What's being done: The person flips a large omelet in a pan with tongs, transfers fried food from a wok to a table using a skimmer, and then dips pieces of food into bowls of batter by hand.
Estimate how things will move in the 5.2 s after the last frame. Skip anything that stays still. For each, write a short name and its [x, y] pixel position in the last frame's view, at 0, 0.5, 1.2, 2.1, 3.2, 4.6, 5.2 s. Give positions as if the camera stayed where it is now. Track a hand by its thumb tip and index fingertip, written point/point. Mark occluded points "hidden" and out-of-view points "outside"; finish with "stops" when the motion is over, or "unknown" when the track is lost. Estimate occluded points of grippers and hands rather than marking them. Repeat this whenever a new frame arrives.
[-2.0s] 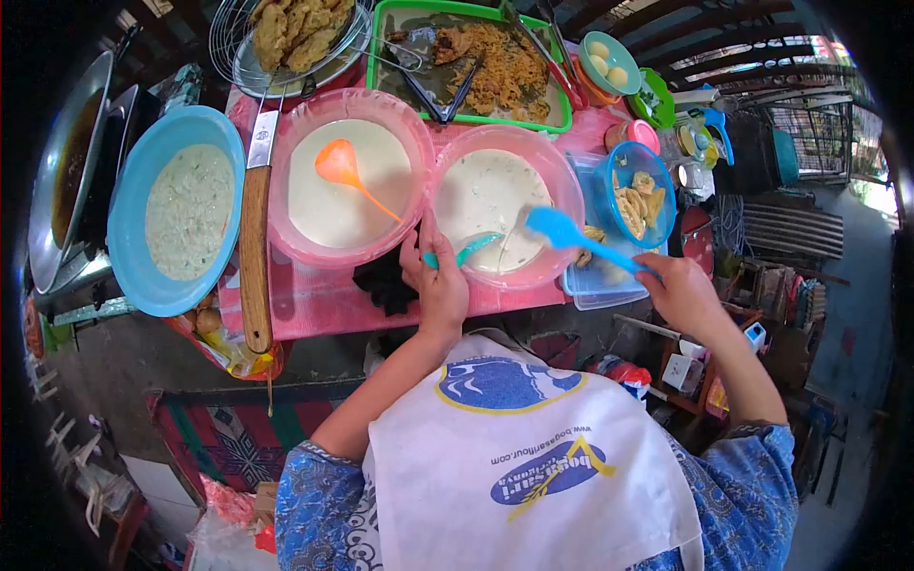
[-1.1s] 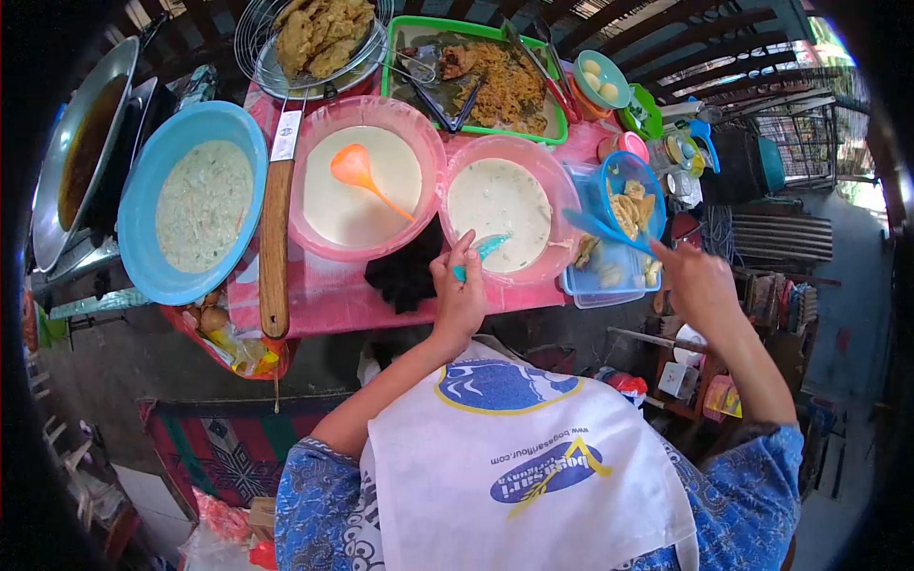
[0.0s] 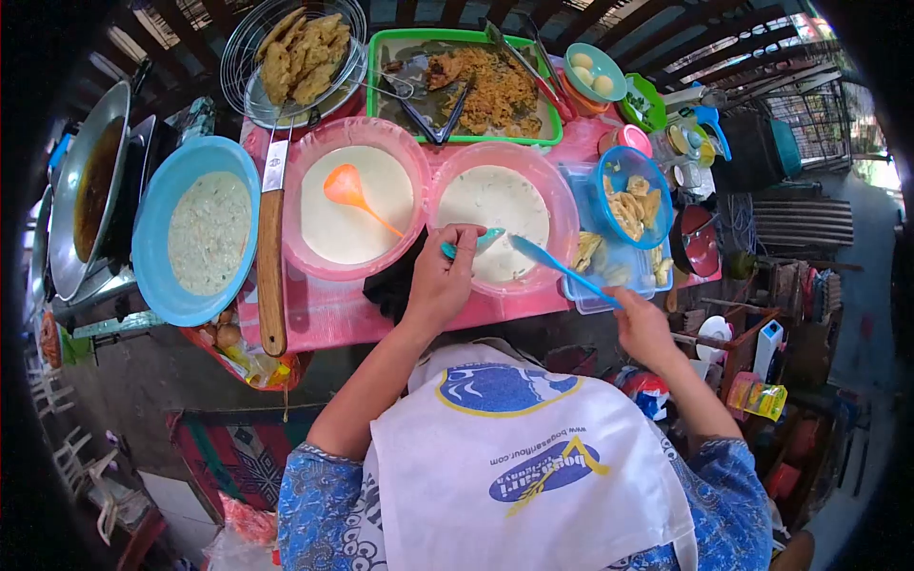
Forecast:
blue silicone spatula: [563, 268] [598, 217] [572, 235] [565, 264] [579, 238] [648, 266] [593, 285]
teal plastic ladle: [476, 241] [475, 223] [492, 196] [501, 184] [504, 186] [475, 254] [462, 256]
left hand: [471, 230]/[478, 235] [488, 197]/[490, 208] [523, 163]/[525, 176] [548, 150]/[545, 165] [544, 162]/[544, 176] [475, 262]/[481, 262] [458, 266]/[465, 267]
right hand: [626, 305]/[615, 280] [630, 183]/[608, 183] [608, 214]/[585, 212] [612, 257]/[593, 249] [604, 280]/[598, 254] [691, 291]/[683, 274] [645, 303]/[635, 284]

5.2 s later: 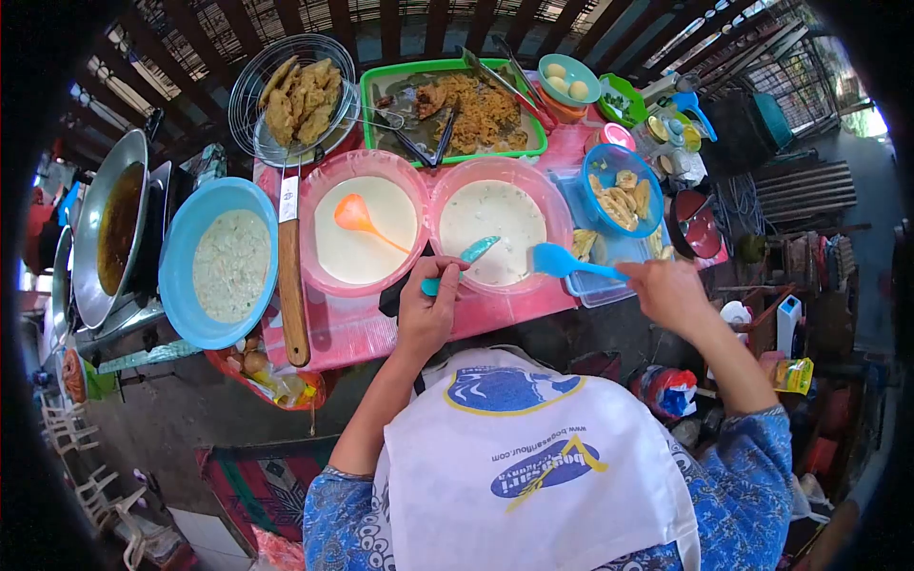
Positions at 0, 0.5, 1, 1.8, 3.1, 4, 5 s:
blue silicone spatula: [578, 266] [553, 261] [558, 174] [484, 132] stops
teal plastic ladle: [463, 261] [461, 262] [487, 259] [504, 262] [529, 250] [514, 312] [405, 486]
pink bowl of speckled batter: [500, 226] [500, 226] [500, 226] [500, 226] [497, 227] [503, 288] [381, 478]
small blue bowl of food pieces: [621, 191] [621, 191] [621, 191] [621, 191] [626, 190] [636, 249] [446, 348]
left hand: [455, 264]/[463, 266] [456, 269]/[461, 270] [507, 282]/[504, 276] [545, 288]/[541, 281] [475, 279]/[461, 266] [467, 340]/[460, 328] [412, 527]/[395, 520]
right hand: [637, 279]/[625, 264] [603, 324]/[594, 293] [607, 228]/[598, 198] [545, 149]/[526, 132] [650, 220]/[646, 215] [666, 286]/[660, 270] [511, 340]/[496, 321]

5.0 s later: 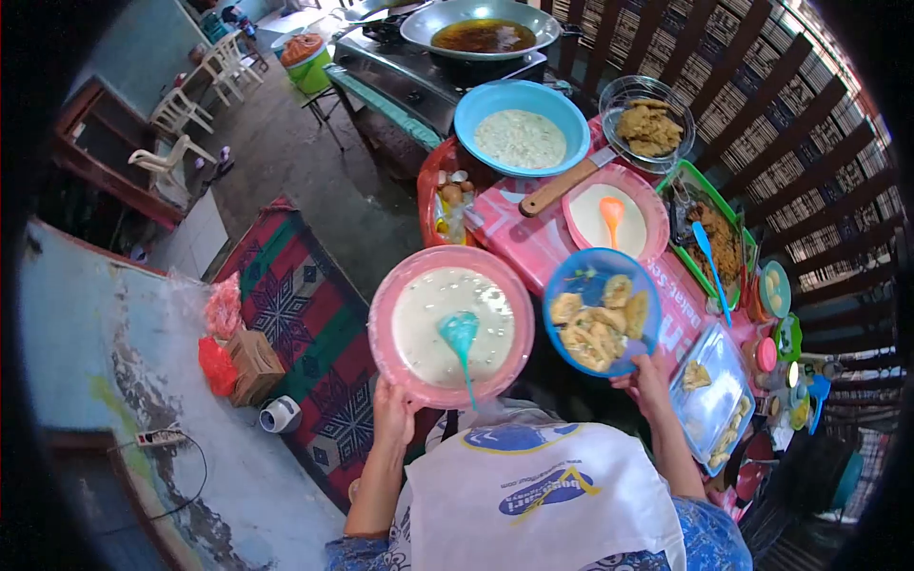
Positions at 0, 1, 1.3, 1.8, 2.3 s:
teal plastic ladle: [461, 347] [332, 253] [345, 210] [382, 179] [386, 152]
pink bowl of speckled batter: [451, 325] [325, 242] [335, 217] [360, 169] [371, 142]
small blue bowl of food pieces: [601, 313] [509, 220] stops
wire skimmer with wooden handle holding fritters: [606, 154] [606, 154] [606, 154] [606, 159] [638, 187]
left hand: [406, 379]/[404, 361] [302, 295]/[301, 284] [307, 264]/[307, 257] [319, 214]/[323, 206] [329, 170]/[334, 164]
right hand: [636, 352]/[636, 337] [337, 281]/[339, 255] [379, 213]/[371, 203] [524, 187]/[567, 164] [596, 237]/[622, 217]

